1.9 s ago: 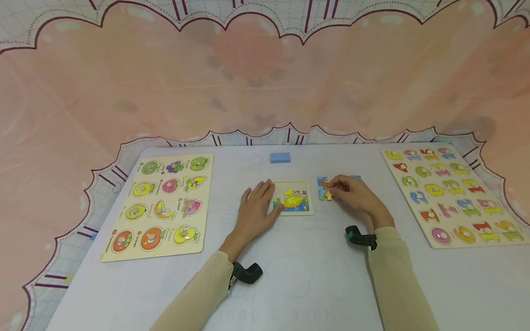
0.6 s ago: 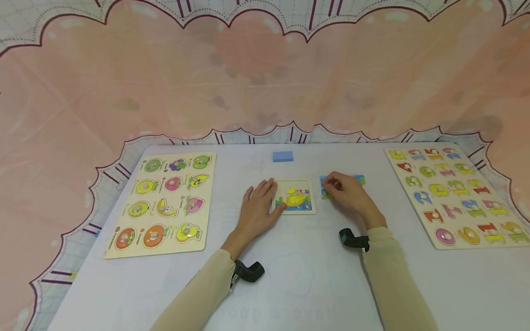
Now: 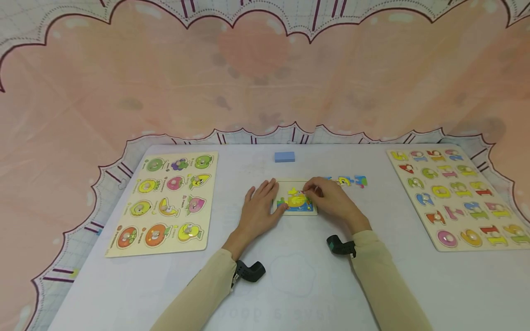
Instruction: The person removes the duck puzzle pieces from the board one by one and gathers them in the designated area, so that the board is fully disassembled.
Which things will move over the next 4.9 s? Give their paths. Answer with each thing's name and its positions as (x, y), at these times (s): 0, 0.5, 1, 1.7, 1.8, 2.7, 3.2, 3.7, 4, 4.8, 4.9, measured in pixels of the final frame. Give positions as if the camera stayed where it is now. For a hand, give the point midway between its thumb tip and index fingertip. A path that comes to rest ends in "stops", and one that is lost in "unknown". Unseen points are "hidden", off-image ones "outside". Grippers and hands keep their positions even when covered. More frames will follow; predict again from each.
yellow duck-body center puzzle piece: (294, 194) (294, 194) (294, 194) (294, 193) (294, 193) (294, 194) (300, 193) (307, 192) (313, 192) (329, 190) (333, 190)
right hand: (299, 192) (294, 194) (294, 194) (293, 195) (292, 195) (292, 196) (297, 194) (304, 193) (312, 192) (326, 192) (331, 192)

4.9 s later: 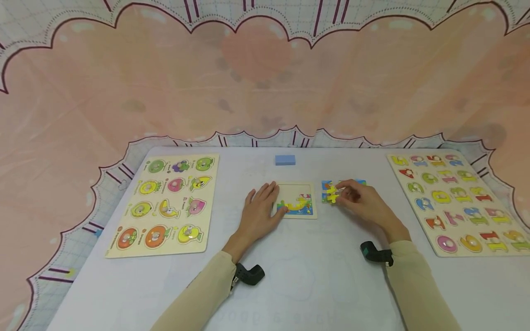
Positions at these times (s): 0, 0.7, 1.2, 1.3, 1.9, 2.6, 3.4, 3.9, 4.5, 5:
yellow duck-body center puzzle piece: (333, 193) (347, 197) stops
right hand: (331, 195) (344, 199) (345, 199) (345, 199) (344, 196) (312, 194) (304, 198) (303, 196) (306, 194) (314, 192)

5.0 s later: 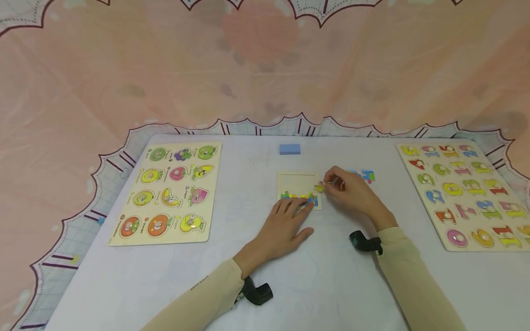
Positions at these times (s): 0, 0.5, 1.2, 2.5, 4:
yellow and pink duck-tail edge puzzle piece: (320, 188) (333, 187) (350, 183) (368, 189) (370, 190)
left hand: (308, 216) (308, 216) (307, 216) (307, 216) (285, 194)
right hand: (319, 184) (330, 182) (344, 181) (365, 185) (366, 185)

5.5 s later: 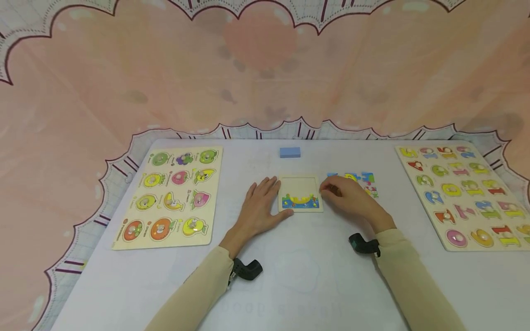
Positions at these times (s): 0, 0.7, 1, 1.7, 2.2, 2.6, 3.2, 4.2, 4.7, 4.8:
blue corner puzzle piece with green plant: (287, 202) (287, 202) (287, 202) (287, 201) (287, 202) (289, 201) (300, 200) (317, 197) (324, 198) (326, 198)
right hand: (316, 193) (293, 198) (292, 199) (291, 199) (285, 200) (285, 198) (297, 196) (313, 193) (320, 194) (322, 194)

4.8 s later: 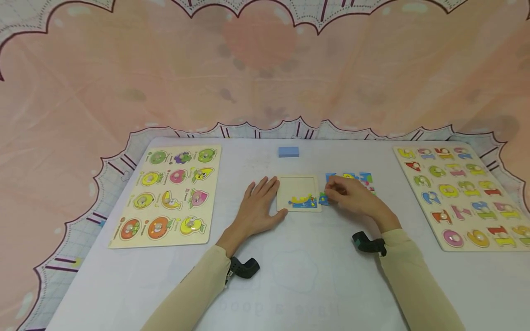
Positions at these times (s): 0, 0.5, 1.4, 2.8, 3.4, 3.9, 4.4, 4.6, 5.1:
blue corner puzzle piece with green plant: (325, 198) (331, 199) (333, 204) stops
right hand: (320, 193) (326, 194) (327, 197) (327, 197) (312, 198) (297, 200) stops

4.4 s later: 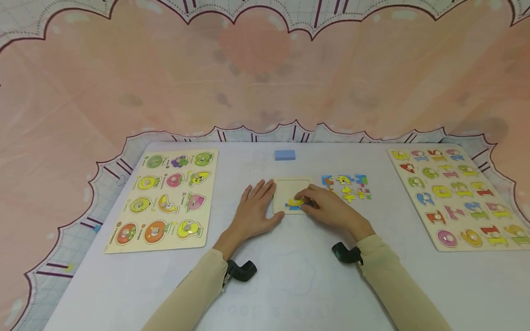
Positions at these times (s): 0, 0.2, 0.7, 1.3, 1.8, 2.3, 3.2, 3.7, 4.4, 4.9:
yellow duck-belly and blue water puzzle piece: (295, 204) (294, 204) (295, 204) (295, 203) (297, 201) (301, 203) (316, 203) (328, 203) (342, 205) (348, 205)
right hand: (293, 204) (293, 204) (293, 203) (294, 203) (297, 202) (301, 204) (317, 203) (328, 203) (341, 204) (346, 205)

